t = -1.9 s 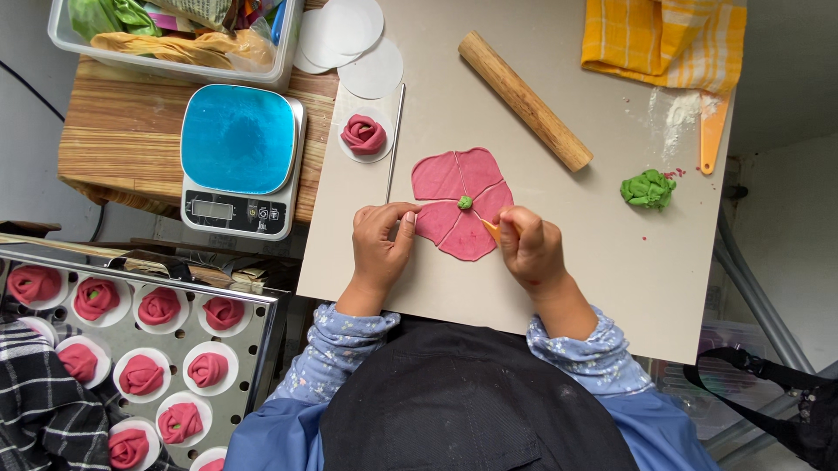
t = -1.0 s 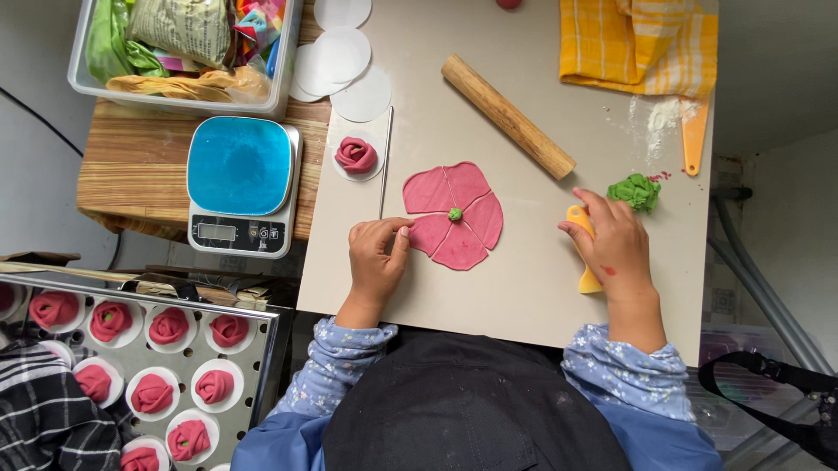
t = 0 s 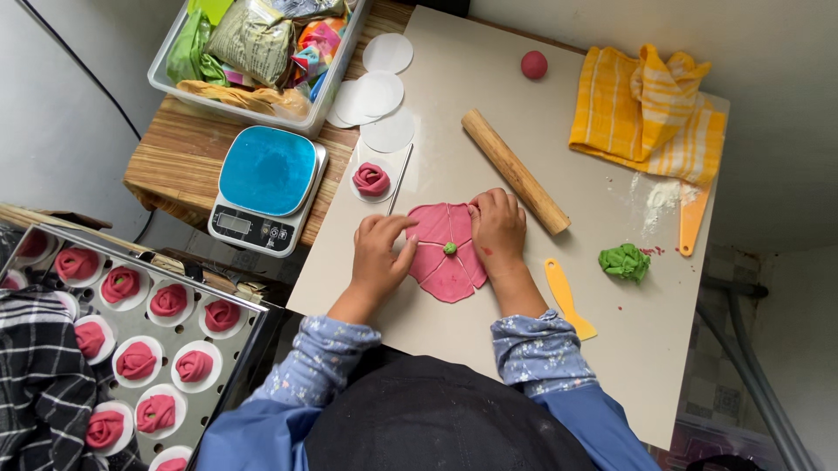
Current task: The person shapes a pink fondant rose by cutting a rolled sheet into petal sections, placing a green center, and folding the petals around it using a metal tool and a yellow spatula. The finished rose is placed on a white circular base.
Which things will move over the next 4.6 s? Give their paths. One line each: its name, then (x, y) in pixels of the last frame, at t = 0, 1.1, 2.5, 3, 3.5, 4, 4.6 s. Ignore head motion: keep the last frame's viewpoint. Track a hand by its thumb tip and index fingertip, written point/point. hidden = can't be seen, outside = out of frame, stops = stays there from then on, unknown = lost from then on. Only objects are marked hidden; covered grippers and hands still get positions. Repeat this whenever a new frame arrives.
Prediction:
left hand: (415, 238)/(417, 222) (440, 243)/(444, 235) (439, 241)/(438, 234) (437, 262)/(432, 223) (445, 274)/(418, 225) (441, 270)/(418, 223) (445, 277)/(440, 232)
right hand: (467, 208)/(474, 207) (465, 241)/(464, 236) (461, 239)/(461, 237) (462, 247)/(466, 235) (464, 246)/(468, 246) stops

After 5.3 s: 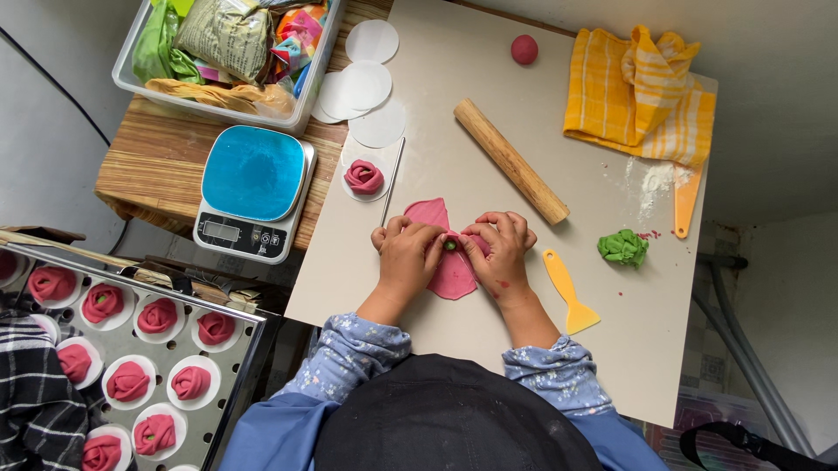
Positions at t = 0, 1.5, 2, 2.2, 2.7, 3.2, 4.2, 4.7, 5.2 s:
thin metal rod: (392, 190) (392, 190) (392, 190) (392, 190) (392, 190) (392, 190) (485, 258) (504, 227) (487, 235)
left hand: (442, 239)/(443, 233) (451, 277)/(443, 238) (449, 276)/(436, 244) (451, 278)/(437, 247) (452, 277)/(434, 240) (415, 256)/(396, 225) (458, 310)/(453, 304) (437, 291)/(424, 266) (429, 284)/(419, 263)
right hand: (461, 237)/(465, 236) (462, 252)/(461, 241) (463, 254)/(465, 251) (460, 254)/(466, 249) (456, 255)/(467, 241) (464, 249)/(480, 240) (478, 250)/(469, 240) (473, 234)/(483, 232) (466, 242)/(473, 243)

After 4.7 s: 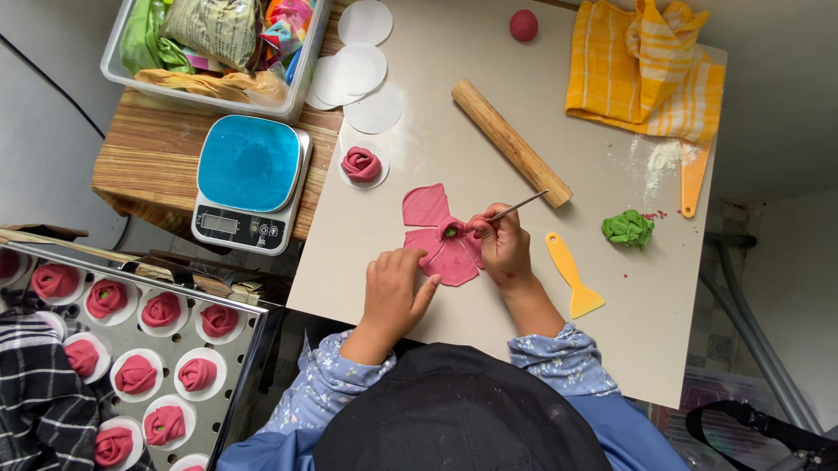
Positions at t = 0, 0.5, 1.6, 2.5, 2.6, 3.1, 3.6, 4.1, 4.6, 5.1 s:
thin metal rod: (505, 212) (487, 221) (504, 246) (473, 284) (473, 285) (499, 289) (513, 279) stops
left hand: (439, 279)/(425, 254) (430, 272)/(420, 251) (418, 265)/(404, 239) (450, 318)/(438, 273) (449, 319)/(438, 275) (425, 303)/(432, 289) (443, 277)/(441, 287) (459, 275)/(450, 245) (441, 246)/(436, 241) (432, 241)/(435, 238)
right hand: (474, 220)/(484, 218) (467, 228)/(474, 229) (518, 248)/(510, 241) (487, 290)/(481, 285) (485, 292)/(482, 291) (505, 287)/(499, 288) (466, 292)/(468, 281) (471, 260)/(475, 254) (472, 236)/(471, 236) (478, 234)/(470, 233)

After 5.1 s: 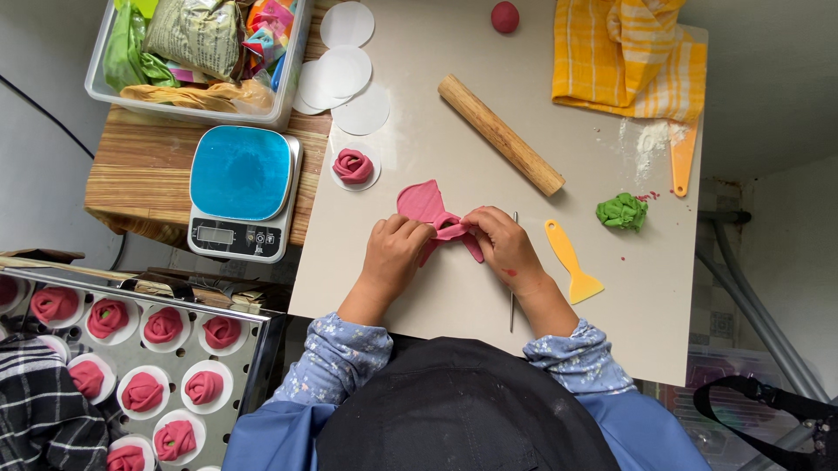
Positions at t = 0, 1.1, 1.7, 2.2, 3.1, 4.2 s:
thin metal rod: (513, 272) (513, 272) (513, 272) (513, 272) (504, 270) (464, 229)
left hand: (427, 238)/(430, 234) (433, 238)/(435, 233) (438, 243)/(435, 230) (434, 239)/(438, 230) (422, 230)/(427, 221) (408, 233)/(412, 226)
right hand: (472, 227)/(464, 226) (465, 211)/(450, 197) (446, 233)/(444, 230) (447, 238)/(447, 235) (500, 277)/(502, 279) (472, 236)/(489, 212)

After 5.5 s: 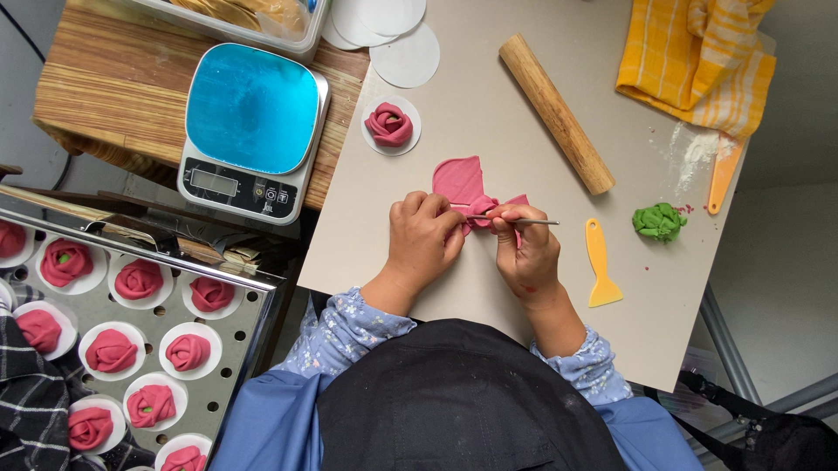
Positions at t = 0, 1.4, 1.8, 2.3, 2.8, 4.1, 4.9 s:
thin metal rod: (513, 220) hidden hidden hidden hidden (502, 275) (546, 265)
left hand: (459, 226)/(460, 223) (463, 264)/(475, 217) (453, 267)/(462, 222) (443, 266)/(455, 222) (429, 272)/(445, 228) (419, 270)/(429, 249) (460, 247)/(453, 241)
right hand: (499, 216)/(504, 219) (477, 255)/(474, 235) (468, 259)/(465, 238) (463, 261)/(458, 238) (461, 262)/(452, 241) (492, 279)/(481, 275) (460, 246)/(465, 241)

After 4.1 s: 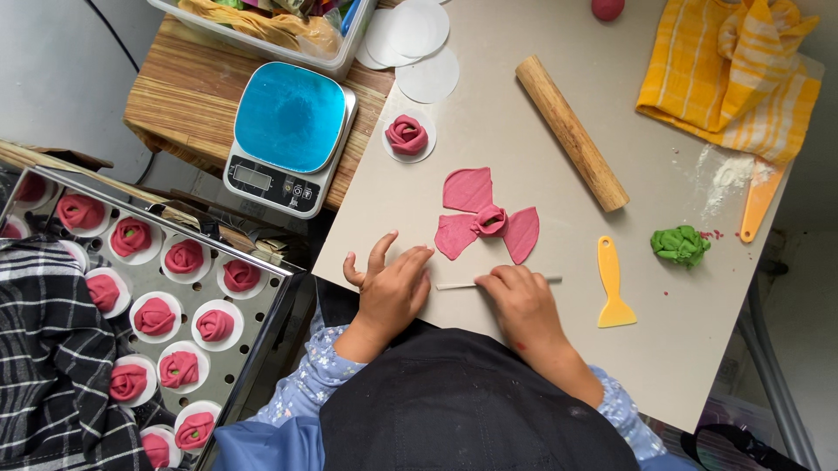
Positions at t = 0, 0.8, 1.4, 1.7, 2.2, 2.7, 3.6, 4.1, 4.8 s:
thin metal rod: (499, 283) (544, 275) stops
left hand: (421, 272)/(430, 252) (461, 253)/(455, 247) (466, 212)/(471, 214) (475, 212)/(482, 208) (473, 216)/(484, 209) (475, 209)/(486, 208) (472, 220)/(486, 206) (469, 219)/(484, 205) (477, 229)/(484, 210)
right hand: (491, 287)/(481, 282) (461, 252)/(466, 247) (480, 246)/(480, 242) (490, 242)/(490, 238) (489, 241)/(490, 237) (485, 246)/(488, 240) (491, 244)/(496, 242) (478, 240)/(483, 241) (486, 241)/(496, 241)

